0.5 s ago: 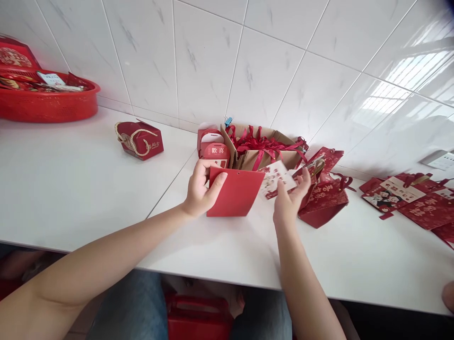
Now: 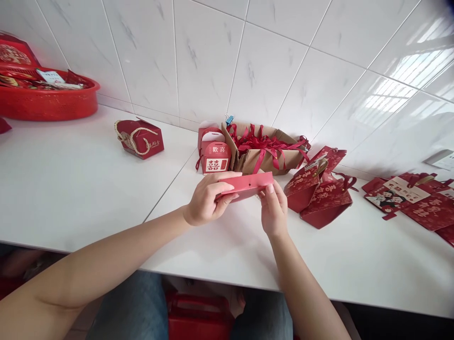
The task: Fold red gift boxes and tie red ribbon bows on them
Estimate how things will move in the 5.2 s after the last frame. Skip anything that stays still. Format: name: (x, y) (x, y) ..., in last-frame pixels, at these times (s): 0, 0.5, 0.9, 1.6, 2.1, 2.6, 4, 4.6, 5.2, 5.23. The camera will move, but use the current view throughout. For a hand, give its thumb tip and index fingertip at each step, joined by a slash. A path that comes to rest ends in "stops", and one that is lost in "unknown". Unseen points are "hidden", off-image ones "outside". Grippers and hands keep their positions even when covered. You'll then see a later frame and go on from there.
red tapered gift box: (243, 186) (229, 187) (229, 189) (239, 197) (239, 210) (230, 207) (227, 215) stops
white illustrated folded card: (273, 179) (262, 179) stops
left hand: (235, 195)/(232, 196) (247, 226)/(248, 240) (252, 243)/(253, 251) (241, 188)/(241, 188) (242, 191)/(241, 199) (236, 180)/(234, 188) (237, 178)/(232, 185) (235, 182)/(227, 193) (235, 180)/(229, 191) (235, 179)/(229, 190)
right hand: (271, 184)/(257, 181) (263, 195)/(264, 193) (264, 199)/(269, 198) (273, 186)/(270, 189) (258, 204)/(253, 198) (245, 191)/(237, 186) (243, 183)/(238, 197) (237, 196)/(243, 192) (243, 188)/(241, 194) (245, 187)/(241, 192)

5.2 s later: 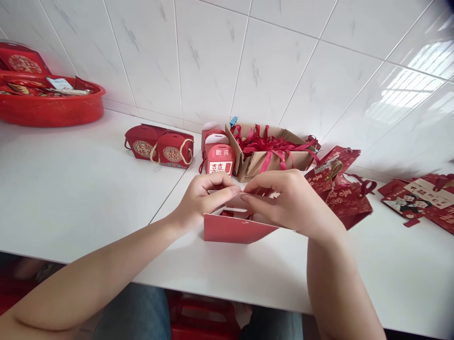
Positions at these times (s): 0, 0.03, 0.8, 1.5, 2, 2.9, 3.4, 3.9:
red tapered gift box: (234, 227) (234, 226) (233, 224) (237, 219) (240, 224) (251, 207) (243, 215) (245, 215)
left hand: (241, 188)/(234, 200) (240, 187)/(234, 199) (243, 184)/(239, 194) (242, 184)/(237, 195) (245, 186)/(239, 198) (241, 197)/(242, 167) (245, 194)/(247, 187) (249, 200)/(232, 157)
right hand: (250, 197)/(247, 203) (251, 196)/(247, 202) (249, 194)/(250, 198) (268, 172)/(268, 177) (288, 152)/(276, 148) (258, 204)/(270, 190) (259, 200)/(265, 191) (261, 203)/(270, 192)

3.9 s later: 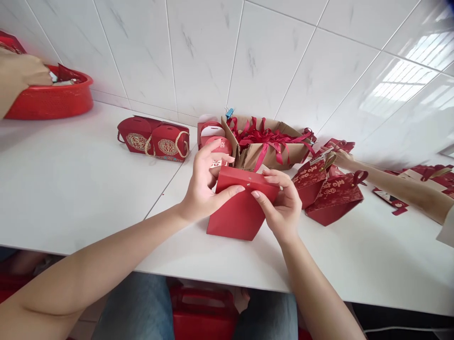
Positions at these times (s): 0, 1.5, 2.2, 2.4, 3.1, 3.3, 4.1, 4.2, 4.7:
red tapered gift box: (240, 205) (239, 202) (235, 211) (235, 213) (233, 215) (233, 215) (233, 211) stops
white illustrated folded card: hidden (310, 171) (244, 194) (244, 195) (239, 196) (239, 197) (238, 194) stops
left hand: (245, 190)/(227, 148) (242, 180)/(233, 183) (222, 177)/(230, 178) (237, 182)/(228, 171) (241, 184)/(236, 167) (242, 183)/(235, 168) (242, 186)/(236, 183) (242, 185)/(237, 184) (242, 184)/(230, 190)
right hand: (256, 193)/(265, 183) (330, 171)/(325, 172) (258, 186)/(261, 182) (254, 188)/(257, 181) (246, 189)/(255, 184) stops

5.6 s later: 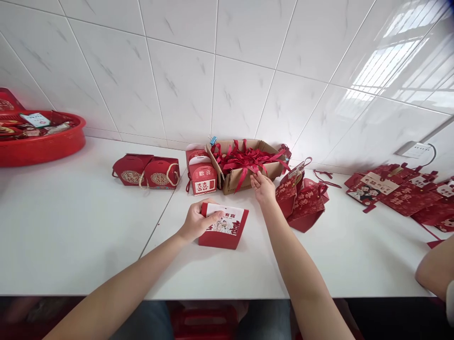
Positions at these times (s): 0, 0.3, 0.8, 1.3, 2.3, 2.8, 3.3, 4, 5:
red tapered gift box: (223, 231) (222, 234) (222, 239) (220, 249) (227, 254) (227, 239) stops
white illustrated folded card: (225, 220) (225, 221) (225, 225) (222, 237) (229, 239) (230, 224) (231, 225) stops
red satin ribbon: (255, 170) (284, 185) (226, 226) (221, 237) (227, 237) (227, 225) (229, 230) (228, 230) (225, 231)
left hand: (223, 212)/(216, 217) (225, 213)/(215, 217) (227, 217)/(220, 219) (220, 210)/(230, 208) (230, 216)/(232, 214) (229, 216)/(228, 208) (228, 217)/(228, 211) (232, 220)/(229, 211) (231, 223)/(229, 216)
right hand: (257, 170)/(260, 175) (307, 185)/(310, 185) (230, 218)/(233, 217) (232, 222)/(229, 226) (233, 221)/(234, 223) (236, 211)/(236, 212) (237, 222)/(239, 220) (237, 221)/(241, 221) (236, 222)/(241, 224)

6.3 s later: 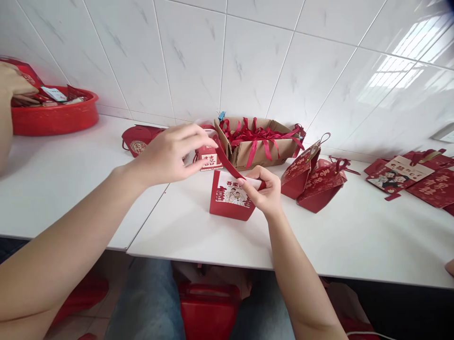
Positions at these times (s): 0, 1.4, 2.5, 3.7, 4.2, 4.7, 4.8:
red tapered gift box: (233, 201) (223, 190) (218, 195) (218, 187) (217, 189) (221, 192) (222, 192)
white illustrated folded card: (236, 191) (223, 183) (219, 186) (221, 180) (220, 180) (218, 183) (219, 184)
red satin ribbon: (226, 161) (217, 170) (215, 180) (213, 188) (211, 184) (214, 169) (219, 167)
left hand: (211, 159)/(218, 150) (230, 173)/(231, 173) (223, 181)/(230, 185) (229, 194)/(234, 170) (226, 189)/(226, 170) (225, 178)/(227, 176) (230, 174)/(229, 175)
right hand: (238, 180)/(252, 188) (230, 188)/(236, 192) (227, 187)/(229, 184) (226, 193)/(229, 191) (226, 189)/(228, 187) (228, 181)/(230, 177) (228, 181)/(230, 178)

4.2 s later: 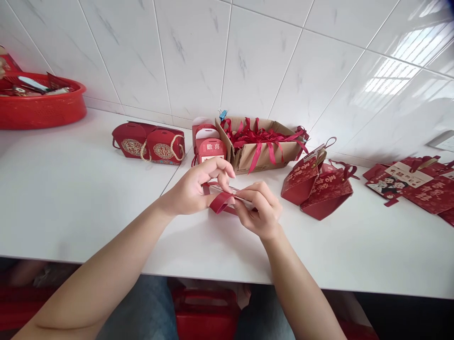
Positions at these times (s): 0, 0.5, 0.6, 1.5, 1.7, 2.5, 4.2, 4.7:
red tapered gift box: (226, 203) (231, 206) (231, 207) (237, 220) (241, 211) (249, 203) (333, 202) (333, 202)
white illustrated folded card: (233, 196) (231, 200) (231, 200) (241, 205) (246, 195) (255, 188) (348, 186) (348, 186)
red satin ribbon: (221, 200) (225, 180) (230, 178) (251, 178) (254, 175) (264, 168) (363, 181) (363, 181)
red satin ribbon: (255, 156) (255, 156) (255, 156) (255, 156) (255, 156) (255, 156) (251, 156) (324, 250)
left hand: (232, 199)/(232, 178) (231, 187)/(233, 184) (237, 183)/(236, 183) (242, 180)/(240, 169) (238, 196)/(239, 178) (243, 202)/(238, 179) (210, 169)/(194, 146) (209, 166)/(201, 156)
right hand: (232, 199)/(234, 198) (234, 190)/(236, 186) (234, 189)/(236, 186) (244, 184)/(246, 183) (249, 180)/(250, 179) (256, 207)/(264, 189) (256, 177)/(249, 160) (367, 176)/(365, 181)

